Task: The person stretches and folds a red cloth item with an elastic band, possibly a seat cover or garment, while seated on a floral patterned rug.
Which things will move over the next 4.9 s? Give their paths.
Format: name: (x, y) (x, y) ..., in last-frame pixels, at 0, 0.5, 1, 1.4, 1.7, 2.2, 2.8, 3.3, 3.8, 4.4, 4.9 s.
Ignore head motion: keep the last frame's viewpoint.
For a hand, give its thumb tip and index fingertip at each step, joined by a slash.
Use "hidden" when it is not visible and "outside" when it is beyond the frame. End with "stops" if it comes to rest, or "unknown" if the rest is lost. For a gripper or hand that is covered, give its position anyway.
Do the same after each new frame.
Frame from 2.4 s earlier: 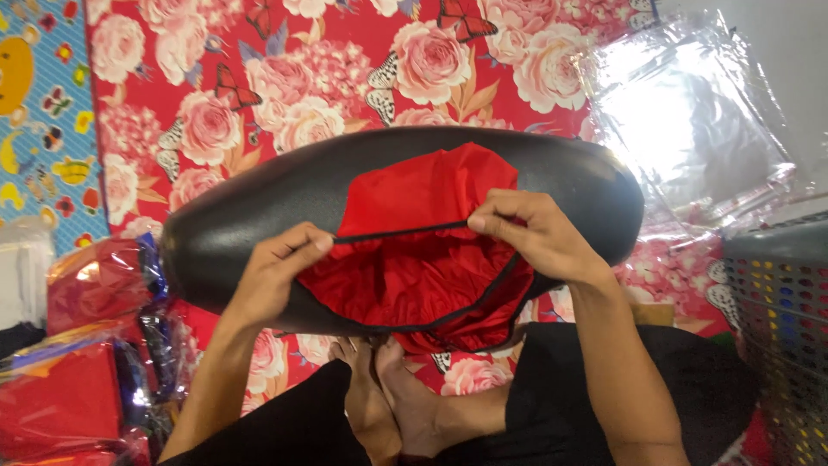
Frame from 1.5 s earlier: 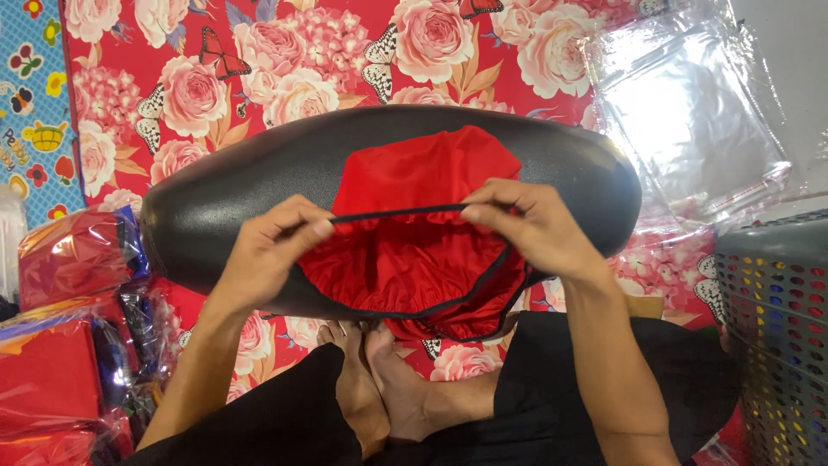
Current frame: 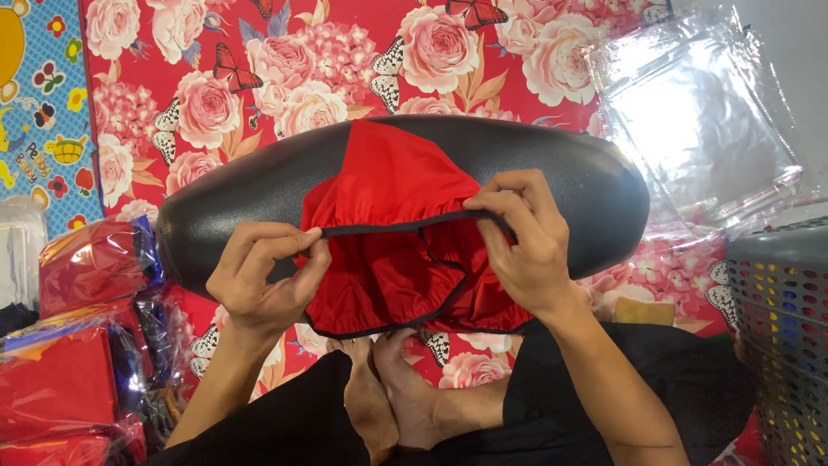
red seat cover with black elastic trim: (408, 236) (406, 237) (401, 240) (410, 244) (413, 255) (413, 261) (410, 258) (414, 261) (414, 264) (411, 262) (416, 271)
left hand: (310, 222)/(312, 236) (314, 218)/(314, 236) (339, 228)/(336, 247) (342, 232)/(342, 236) (341, 232)/(349, 232) (322, 219)/(331, 244) (306, 237)/(323, 236) (392, 245)/(386, 252) (335, 233)/(332, 247) (308, 219)/(308, 233) (358, 251)/(363, 256)
right hand: (481, 201)/(468, 201) (475, 190)/(477, 207) (467, 196)/(459, 198) (436, 250)/(436, 220) (483, 182)/(461, 232) (474, 182)/(460, 229) (477, 216)/(466, 214) (452, 228)/(448, 241) (500, 201)/(493, 211) (514, 170)/(511, 180) (459, 229)/(452, 231)

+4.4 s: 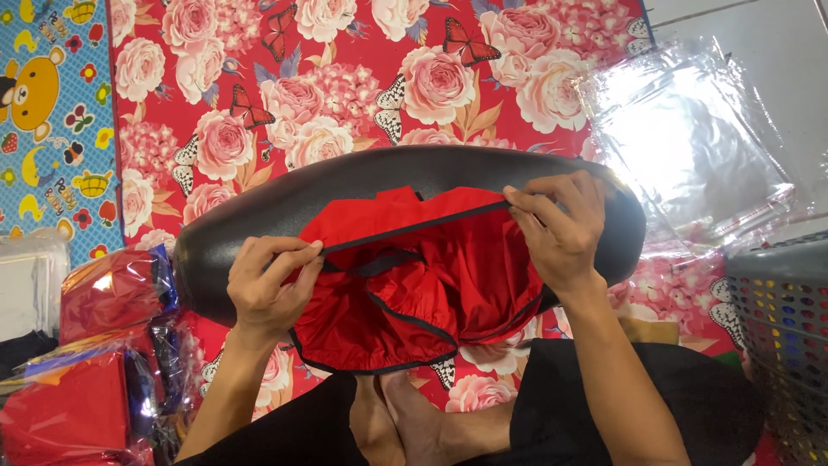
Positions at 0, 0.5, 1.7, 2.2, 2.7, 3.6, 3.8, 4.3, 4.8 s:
red seat cover with black elastic trim: (414, 276) (419, 285) (411, 287) (404, 289) (408, 284) (402, 291) (405, 292) (408, 287) (401, 276)
left hand: (316, 238)/(316, 251) (364, 267)/(368, 272) (395, 300)/(375, 269) (350, 254)/(350, 263) (316, 247)/(321, 267) (323, 247)/(329, 273) (354, 291)/(351, 270) (387, 287)/(373, 243) (340, 239)/(343, 255)
right hand: (509, 186)/(506, 195) (458, 243)/(453, 245) (458, 233)/(455, 242) (451, 253)/(441, 250) (504, 200)/(499, 210) (457, 237)/(449, 259) (443, 263)/(432, 252) (463, 237)/(460, 256) (475, 222)/(475, 236)

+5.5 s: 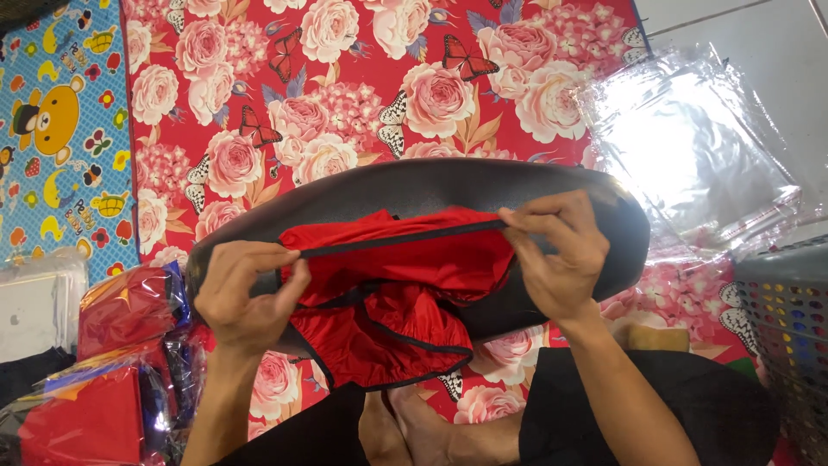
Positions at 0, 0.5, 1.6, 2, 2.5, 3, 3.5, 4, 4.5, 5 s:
red seat cover with black elastic trim: (395, 290) (398, 296) (400, 295) (399, 295) (411, 285) (397, 289) (395, 293) (387, 298) (404, 300) (394, 286)
left hand: (293, 248)/(291, 257) (368, 292)/(369, 275) (356, 262)/(371, 259) (419, 288)/(403, 273) (358, 259)/(359, 273) (307, 257)/(296, 258) (357, 278)/(364, 280) (320, 255)/(332, 260) (325, 276)/(334, 263) (373, 278)/(366, 281)
right hand: (505, 214)/(503, 216) (462, 256)/(451, 247) (446, 248)/(446, 253) (442, 267)/(445, 277) (488, 239)/(480, 240) (503, 221)/(498, 216) (459, 255)/(455, 263) (475, 236)/(480, 253) (463, 268)/(458, 259) (426, 277)/(425, 280)

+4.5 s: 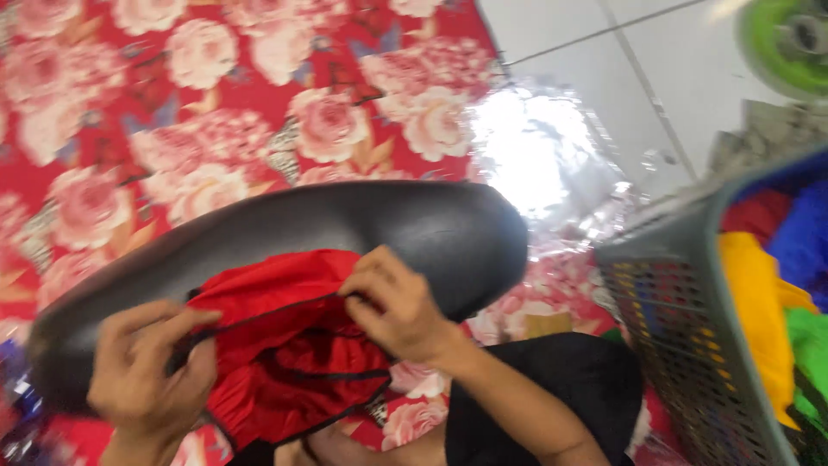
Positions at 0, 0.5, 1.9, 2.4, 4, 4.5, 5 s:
red seat cover with black elastic trim: (291, 343) (279, 329) (307, 315) (315, 319) (326, 318) (331, 322) (329, 325)
left hand: (194, 330)/(204, 314) (256, 324)/(247, 328) (150, 293)/(155, 300) (226, 321)/(232, 324) unknown
right hand: (352, 299)/(345, 291) (313, 315)/(311, 317) (382, 234)/(380, 243) (343, 282)/(334, 283) (379, 256)/(378, 259) stops

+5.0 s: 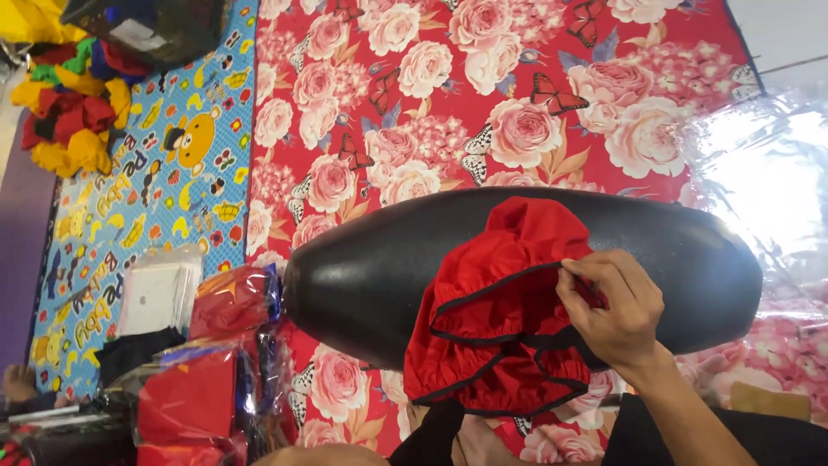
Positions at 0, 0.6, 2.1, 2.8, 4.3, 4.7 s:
red seat cover with black elastic trim: (501, 308) (509, 318) (514, 294) (508, 307) (506, 304) (501, 303)
left hand: outside/(718, 462) (506, 282)/(513, 277) (423, 261)/(426, 260) (421, 270)/(430, 274) (418, 271)/(424, 255) (481, 287)/(499, 270)
right hand: (567, 258)/(566, 260) (526, 275)/(527, 288) (565, 250)/(564, 244) (549, 265)/(538, 269) (542, 270)/(535, 264) (514, 285)/(508, 283)

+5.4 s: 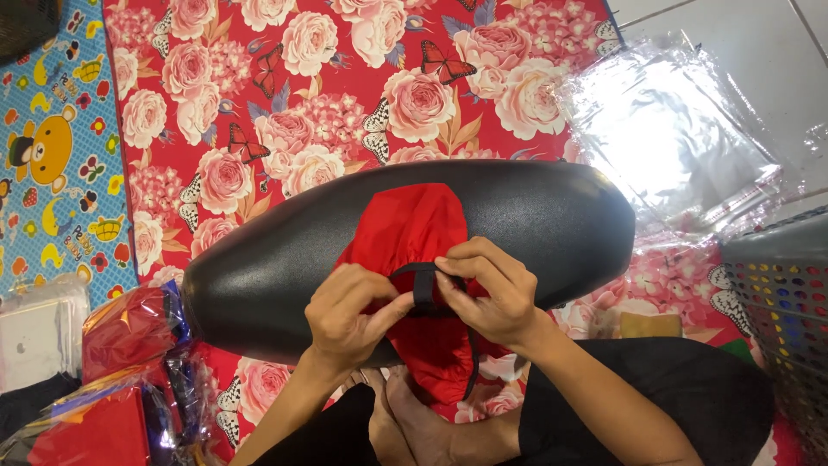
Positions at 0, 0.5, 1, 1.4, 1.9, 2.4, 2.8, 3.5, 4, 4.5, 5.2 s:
red seat cover with black elastic trim: (419, 285) (421, 283) (432, 294) (430, 294) (422, 285) (424, 288) (424, 287) (421, 281) (427, 287) (427, 284) (393, 272)
left hand: (414, 287)/(398, 295) (427, 291)/(418, 279) (395, 264)/(405, 253) (377, 263)/(389, 281) (408, 274)/(401, 259) (390, 266)/(395, 266) (337, 261)/(344, 277) (336, 261)/(336, 259) (347, 260)/(353, 270) (365, 272)/(365, 264) (406, 274)/(408, 277)
right hand: (434, 262)/(436, 260) (432, 251)/(424, 253) (445, 250)/(437, 243) (456, 238)/(443, 236) (438, 254)/(433, 251) (450, 242)/(449, 251) (479, 218)/(474, 227) (503, 204)/(491, 207) (482, 235)/(474, 252) (464, 254)/(449, 255) (437, 270)/(436, 279)

